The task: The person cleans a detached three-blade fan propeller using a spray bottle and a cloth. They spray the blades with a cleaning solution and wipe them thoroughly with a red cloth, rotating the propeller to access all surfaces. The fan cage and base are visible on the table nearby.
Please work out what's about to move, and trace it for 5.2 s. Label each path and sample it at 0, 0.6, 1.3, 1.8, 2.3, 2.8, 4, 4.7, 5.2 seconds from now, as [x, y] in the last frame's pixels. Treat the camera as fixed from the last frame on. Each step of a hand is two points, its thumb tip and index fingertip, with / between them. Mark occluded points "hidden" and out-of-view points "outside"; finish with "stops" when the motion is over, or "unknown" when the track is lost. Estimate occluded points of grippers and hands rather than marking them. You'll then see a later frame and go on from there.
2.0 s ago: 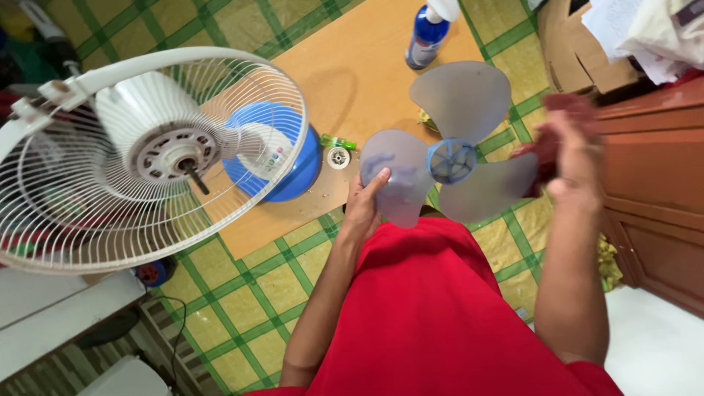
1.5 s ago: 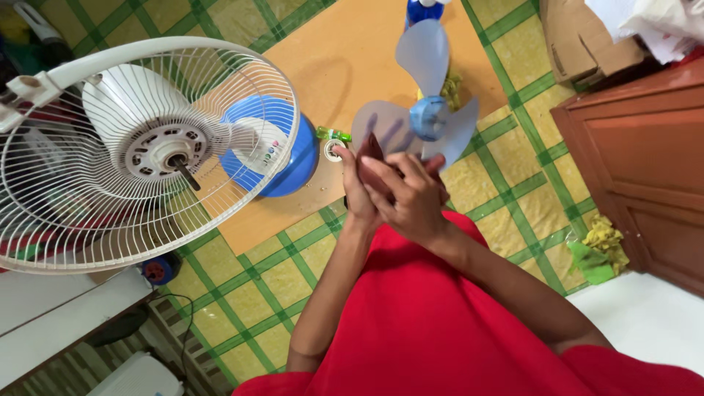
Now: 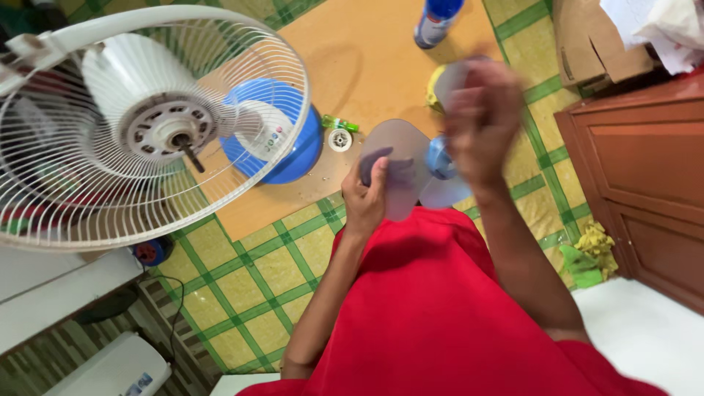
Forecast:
translucent three-blade fan propeller with blue hub: [441, 157] [438, 160] [444, 176] [424, 194] [421, 197] [418, 192] [431, 178] [421, 169] [399, 155]
dark red cloth: [471, 93] [477, 93] [414, 92] [496, 141] [499, 170] [479, 162] [438, 128] [454, 141] [405, 166]
left hand: [381, 160]/[386, 150] [368, 174]/[367, 154] [409, 148]/[414, 142] [428, 140]/[405, 136] [436, 138]/[411, 126] [418, 127]/[373, 107] [445, 195]/[436, 151] [448, 192]/[442, 155] [418, 173]/[400, 147]
right hand: [469, 88]/[469, 74] [497, 45]/[469, 62] [411, 97]/[412, 72] [483, 125]/[448, 119] [474, 131]/[455, 134] [475, 152]/[464, 157] [406, 153]/[411, 133] [400, 168]/[396, 157] [403, 190]/[386, 180]

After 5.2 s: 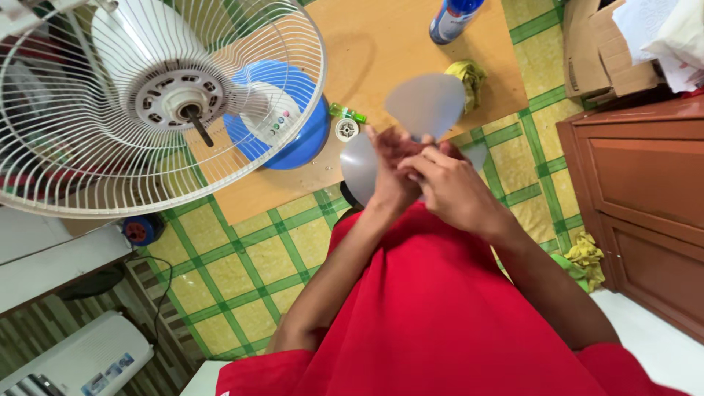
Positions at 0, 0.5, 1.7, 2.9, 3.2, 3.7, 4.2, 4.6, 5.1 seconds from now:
translucent three-blade fan propeller with blue hub: [414, 145] [386, 109] [424, 124] [422, 139] [421, 138] [431, 154] [409, 137] [415, 122] [412, 117]
dark red cloth: [424, 154] [468, 152] [460, 134] [489, 187] [480, 177] [508, 134] [526, 196] [474, 180] [452, 219]
left hand: [431, 165]/[416, 137] [405, 112]/[374, 97] [444, 134]/[411, 109] [444, 154]/[403, 123] [444, 145]/[400, 123] [452, 169]/[413, 136] [429, 135]/[390, 127] [439, 113]/[391, 116] [430, 110]/[391, 118]
right hand: [419, 178]/[403, 167] [500, 123]/[495, 115] [473, 78]/[480, 70] [508, 169]/[477, 131] [486, 163]/[488, 139] [545, 123]/[501, 107] [525, 166]/[513, 149] [478, 165]/[469, 148] [443, 220]/[433, 153]

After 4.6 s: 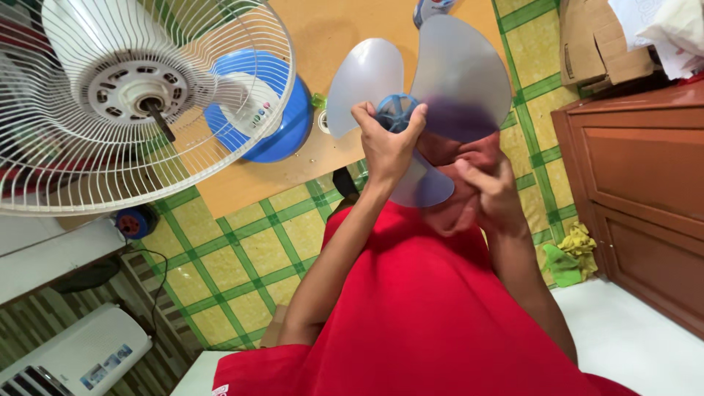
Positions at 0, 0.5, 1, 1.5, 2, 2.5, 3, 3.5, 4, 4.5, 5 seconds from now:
translucent three-blade fan propeller with blue hub: [398, 114] [396, 109] [400, 119] [392, 135] [416, 142] [396, 101] [390, 95] stops
dark red cloth: [456, 176] [432, 216] [426, 199] [412, 126] [489, 105] [459, 138] [451, 132] [430, 122] [433, 95] [377, 160] [418, 124]
left hand: [423, 106]/[375, 107] [414, 103]/[376, 110] [394, 105]/[382, 101] [369, 128]/[398, 103] [414, 138]/[400, 98] [414, 111]/[379, 60] [401, 94]/[372, 59] [387, 107]/[404, 95] [413, 151]/[402, 107] [347, 118]/[381, 102] [405, 154]/[401, 160]
right hand: [461, 161]/[454, 143] [422, 216]/[416, 147] [424, 231]/[409, 165] [405, 136]/[410, 111] [502, 89]/[482, 102] [456, 105]/[451, 108] [455, 101]/[447, 101] [414, 125]/[425, 99] [422, 97]/[412, 88] [359, 182]/[358, 163] [407, 121]/[418, 111]

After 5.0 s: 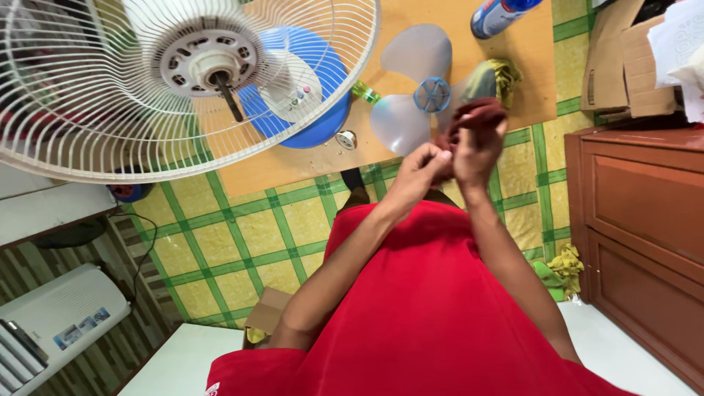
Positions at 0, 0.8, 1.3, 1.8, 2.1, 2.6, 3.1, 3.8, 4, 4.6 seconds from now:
translucent three-blade fan propeller with blue hub: [432, 95] [432, 95] [432, 95] [429, 88] [430, 91] [461, 116] [469, 121] [490, 133] [486, 122] [454, 118]
dark red cloth: [471, 126] [485, 178] [465, 162] [514, 172] [553, 167] [503, 109] [540, 126] [556, 186] [575, 179] [510, 194]
left hand: [451, 155]/[443, 160] [450, 166]/[444, 164] [436, 116]/[426, 98] [436, 109]/[430, 63] [444, 112]/[429, 68] [481, 133]/[471, 93] [488, 137]/[477, 94] [507, 148]/[500, 105] [505, 141]/[499, 100] [447, 111]/[466, 89]
right hand: [462, 121]/[474, 113] [509, 157]/[475, 147] [489, 158]/[472, 149] [560, 168]/[534, 173] [612, 158]/[557, 156] [490, 123]/[516, 88] [582, 117]/[563, 114] [621, 142]/[571, 107] [643, 163]/[595, 117] [576, 179]/[542, 151]

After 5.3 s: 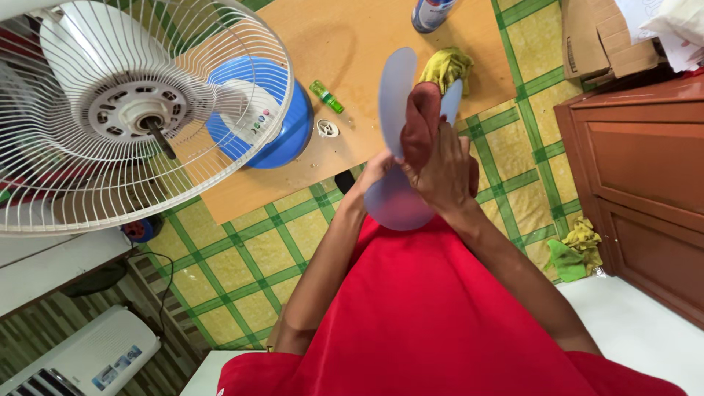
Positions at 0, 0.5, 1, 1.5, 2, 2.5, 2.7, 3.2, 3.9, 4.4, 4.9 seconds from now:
translucent three-blade fan propeller with blue hub: [409, 148] [401, 140] [403, 117] [399, 131] [402, 136] [400, 143] [409, 149] [422, 159] [425, 166] [453, 170] [446, 144]
dark red cloth: [426, 130] [419, 145] [440, 157] [482, 122] [422, 109] [452, 128] [522, 102] [431, 99] [465, 137] [492, 145] [505, 88]
left hand: [396, 147]/[411, 149] [390, 133]/[412, 126] [376, 118]/[399, 102] [377, 125]/[399, 112] [390, 129]/[405, 114] [373, 140]/[398, 119] [383, 142]/[409, 122] [399, 145]/[426, 134] [408, 158]/[431, 143] [434, 166]/[456, 144] [455, 161]/[443, 120]
right hand: [394, 158]/[433, 117] [392, 183]/[417, 123] [387, 196]/[407, 172] [491, 120]/[489, 116] [424, 141]/[429, 100] [453, 134]/[446, 143] [573, 77]/[550, 65] [435, 105]/[440, 95] [508, 98]/[475, 100] [524, 125]/[489, 128] [553, 122]/[491, 97]

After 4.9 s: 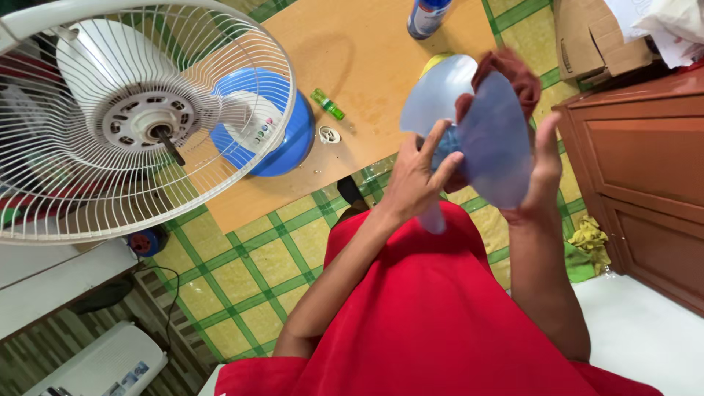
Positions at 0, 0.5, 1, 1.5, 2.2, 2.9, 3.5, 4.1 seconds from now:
translucent three-blade fan propeller with blue hub: [451, 144] [467, 131] [461, 135] [435, 146] [432, 133] [430, 115] [428, 137] [417, 134]
dark red cloth: [508, 88] [502, 214] [583, 173] [460, 98] [472, 136] [479, 184] [484, 146] [444, 156]
left hand: [460, 161]/[448, 121] [435, 143]/[408, 113] [400, 141]/[402, 130] [414, 147]/[413, 133] [431, 172]/[430, 149] [441, 162]/[410, 113] [398, 127]/[415, 98] [395, 135]/[421, 105]
right hand: [556, 120]/[495, 98] [522, 162]/[525, 156] [639, 149]/[615, 136] [449, 131]/[446, 117] [534, 55]/[485, 49] [488, 136]/[493, 118] [474, 148]/[463, 166] [425, 156]/[427, 160]

